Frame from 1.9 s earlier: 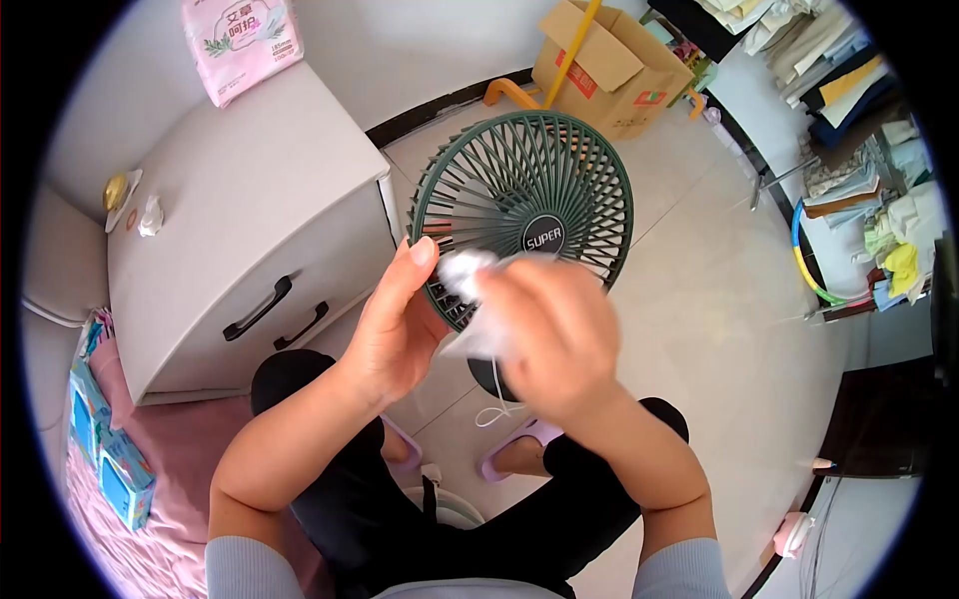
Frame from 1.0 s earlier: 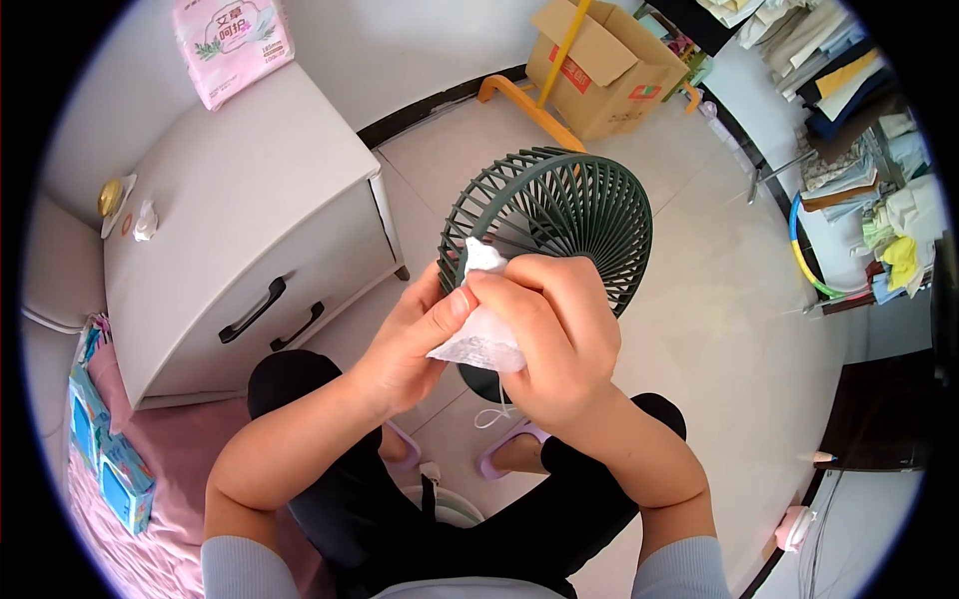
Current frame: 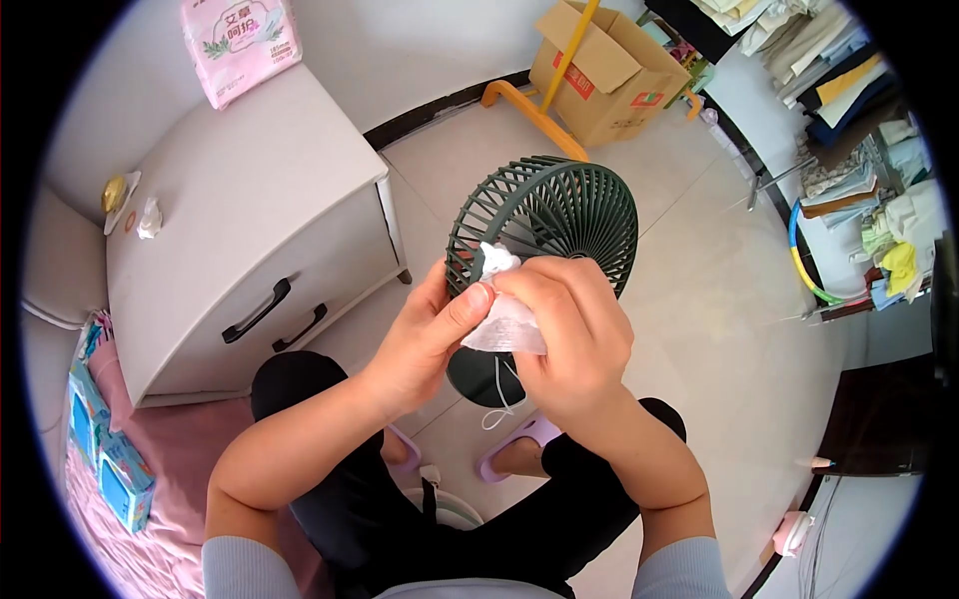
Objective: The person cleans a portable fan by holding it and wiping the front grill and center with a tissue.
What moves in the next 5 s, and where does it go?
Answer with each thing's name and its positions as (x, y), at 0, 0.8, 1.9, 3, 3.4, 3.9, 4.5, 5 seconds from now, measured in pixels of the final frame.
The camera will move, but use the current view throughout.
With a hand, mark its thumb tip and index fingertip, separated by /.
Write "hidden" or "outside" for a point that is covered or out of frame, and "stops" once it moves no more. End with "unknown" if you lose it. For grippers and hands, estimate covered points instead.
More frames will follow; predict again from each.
dark green portable fan: (541, 252) (518, 224) (529, 234) stops
white wiping tissue: (503, 307) (582, 251) (512, 297) (488, 326) (474, 334) (517, 311) (521, 309) (488, 330)
left hand: (480, 278)/(499, 251) (416, 225)/(471, 218) (436, 246)/(471, 228) (434, 252)/(469, 236) (434, 245)/(470, 233) (434, 250)/(472, 237) stops
right hand: (515, 308)/(506, 278) (578, 267)/(580, 231) (525, 303)/(524, 264) (508, 325)/(500, 293) (496, 336)/(485, 299) (524, 307)/(521, 270) (532, 308)/(533, 268) (501, 329)/(496, 288)

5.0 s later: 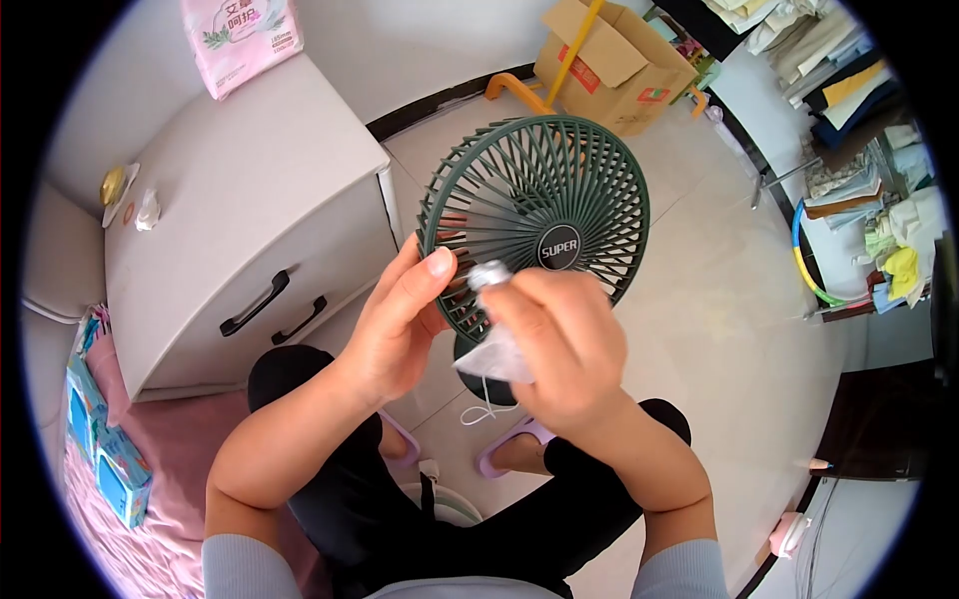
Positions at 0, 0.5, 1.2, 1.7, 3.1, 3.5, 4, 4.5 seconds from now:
white wiping tissue: (491, 326) (498, 312) (536, 291) (546, 287) (538, 296) (482, 320) (481, 333) (470, 322)
left hand: (439, 250)/(473, 231) (446, 250)/(478, 231) (449, 249)/(481, 228) (453, 255)/(484, 230) (437, 236)/(494, 233) (426, 233)/(470, 224) (453, 256)/(489, 240) (438, 242)/(475, 238)
right hand: (505, 325)/(501, 282) (517, 311)/(519, 273) (547, 291)/(544, 255) (548, 283)/(551, 245) (545, 288)/(542, 253) (496, 326)/(485, 278) (496, 315)/(490, 282) (488, 329)/(463, 301)

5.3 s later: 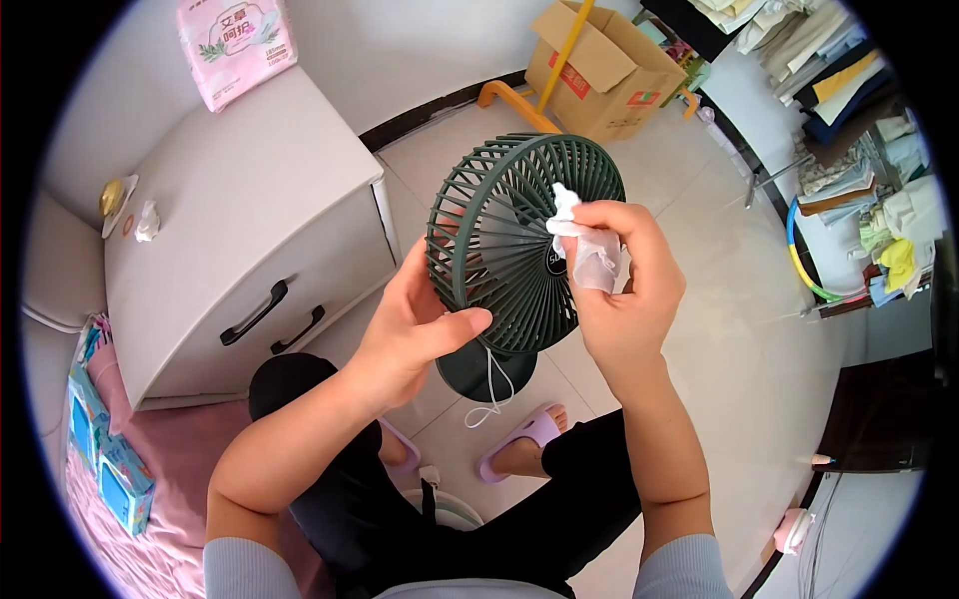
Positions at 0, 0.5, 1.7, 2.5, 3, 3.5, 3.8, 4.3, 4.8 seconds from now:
dark green portable fan: (524, 249) (533, 253) (542, 270) (545, 268) (530, 242) (545, 282) (527, 246) (542, 269) (546, 276)
white wiping tissue: (583, 243) (592, 247) (594, 251) (595, 235) (595, 240) (583, 264) (589, 248) (574, 275) (576, 269)
left hand: (487, 313)/(474, 222) (496, 331)/(484, 229) (502, 339)/(495, 242) (487, 336)/(493, 239) (462, 311)/(472, 220) (506, 351)/(505, 254) (480, 312)/(475, 220) (505, 348)/(494, 242) (508, 350)/(497, 250)
right hand: (577, 249)/(580, 213) (585, 254)/(589, 226) (602, 264)/(606, 220) (597, 238)/(599, 215) (601, 265)/(603, 226) (580, 258)/(578, 234) (595, 263)/(589, 222) (567, 279)/(567, 248) (570, 272)/(573, 243)

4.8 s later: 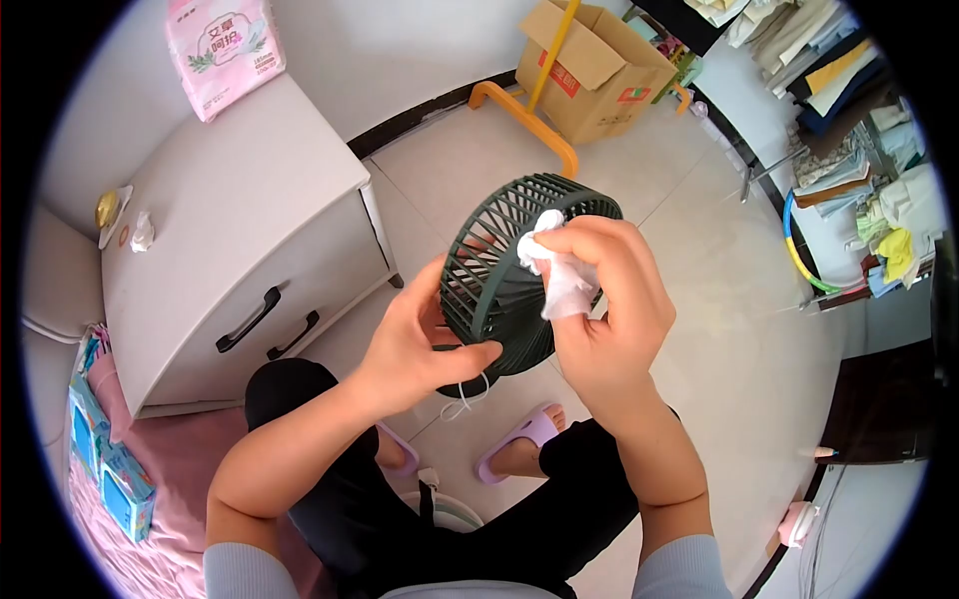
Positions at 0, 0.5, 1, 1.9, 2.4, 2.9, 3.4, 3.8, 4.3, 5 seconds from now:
dark green portable fan: (530, 276) (530, 285) (530, 266) (501, 233) (505, 238) (508, 232) (508, 231) (505, 230) (497, 227) (493, 237)
white wiping tissue: (557, 268) (566, 253) (540, 271) (579, 235) (502, 287) (541, 249) (524, 276) (519, 280) (517, 278) (498, 298)
left hand: (494, 351)/(482, 251) (496, 355)/(488, 260) (484, 337)/(478, 250) (460, 303)/(453, 226) (481, 323)/(469, 243) (477, 309)/(464, 242) (440, 274)/(449, 225) (426, 262)/(444, 220) (408, 240)/(440, 221) (435, 265)/(434, 221)
right hand: (552, 271)/(552, 242) (559, 258)/(568, 227) (550, 282)/(533, 243) (575, 246)/(575, 219) (522, 301)/(506, 261) (552, 267)/(539, 235) (530, 284)/(521, 252) (525, 296)/(515, 256) (530, 290)/(514, 250) (510, 305)/(494, 269)

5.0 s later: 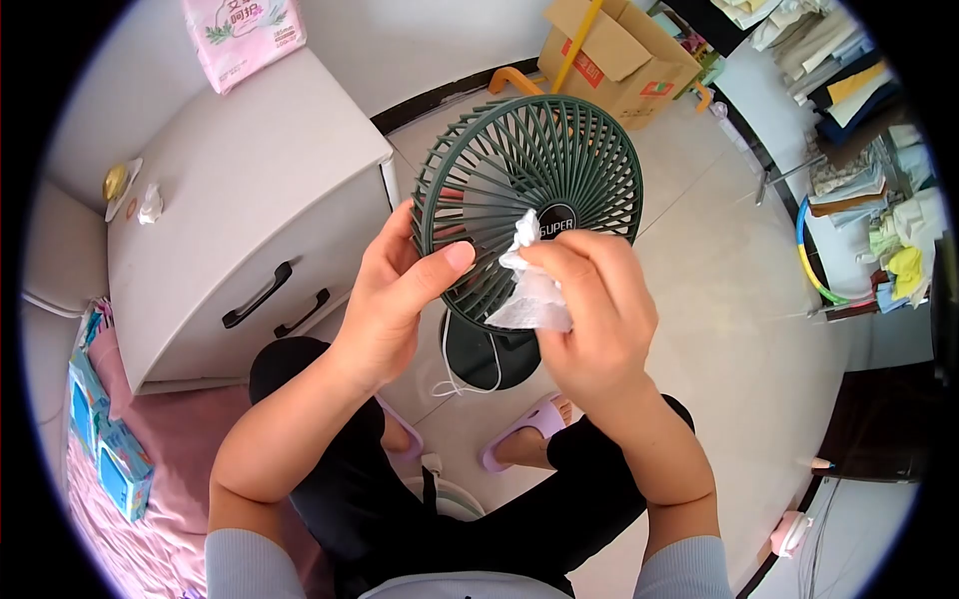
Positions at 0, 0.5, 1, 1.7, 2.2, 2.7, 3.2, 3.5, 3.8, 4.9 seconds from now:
white wiping tissue: (529, 282) (517, 282) (497, 295) (489, 303) (451, 335) (454, 336) (531, 285) (483, 314) (477, 320) (444, 325)
left hand: (466, 243)/(463, 199) (455, 229)/(458, 207) (453, 233)/(455, 200) (449, 237)/(455, 206) (452, 230)/(463, 210) (454, 224)/(468, 212) (462, 232)/(466, 209) (465, 235)/(467, 210) (469, 238)/(471, 214) (429, 208)/(461, 203)
right hand: (539, 290)/(528, 251) (525, 286)/(523, 250) (514, 305)/(507, 268) (506, 310)/(504, 273) (479, 363)/(455, 320) (471, 345)/(465, 311) (541, 281)/(533, 241) (496, 312)/(493, 272) (489, 323)/(483, 288) (477, 348)/(449, 310)

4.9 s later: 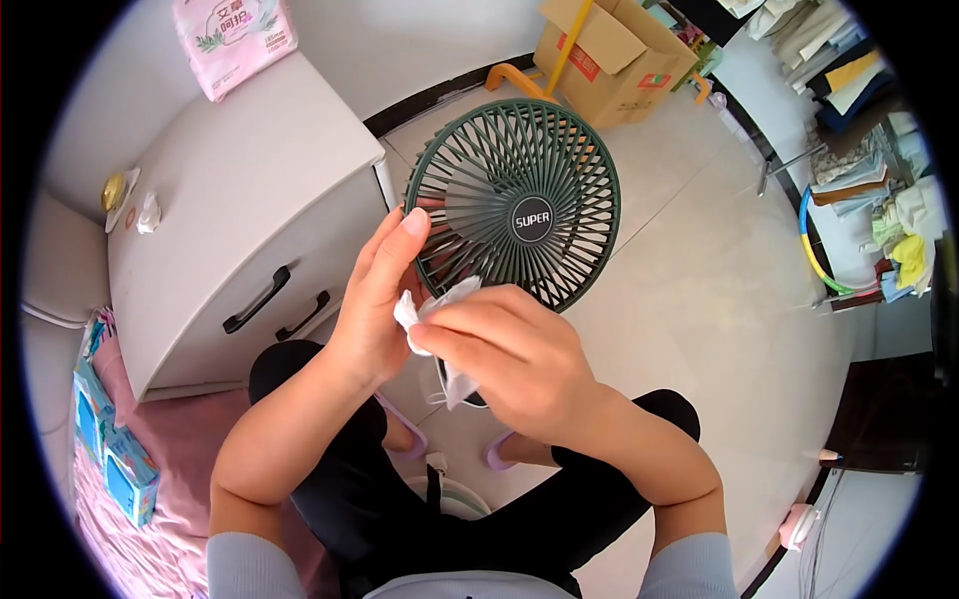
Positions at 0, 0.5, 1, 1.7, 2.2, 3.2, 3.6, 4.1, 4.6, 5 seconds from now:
dark green portable fan: (512, 213) (505, 205) (494, 219) (484, 203) (477, 197) (457, 184) (472, 196) (478, 194) (456, 188) (478, 203)
white wiping tissue: (435, 325) (542, 270) (546, 273) (487, 323) (516, 295) (497, 286) (527, 278) (531, 277) (482, 276) (515, 278)
left hand: (416, 207)/(451, 202) (394, 200)/(442, 195) (467, 274)/(467, 226) (431, 233)/(443, 205) (455, 251)/(440, 195) (422, 220)/(422, 192) (451, 245)/(436, 197) (463, 257)/(441, 195) (421, 222)/(422, 196) (449, 245)/(442, 205)
right hand: (469, 348)/(439, 310) (539, 280)/(524, 238) (544, 285)/(533, 250) (489, 329)/(484, 298) (498, 292)/(514, 286) (478, 288)/(501, 269) (496, 277)/(517, 277) (501, 276)/(526, 278) (495, 293)/(494, 252) (518, 286)/(518, 257)

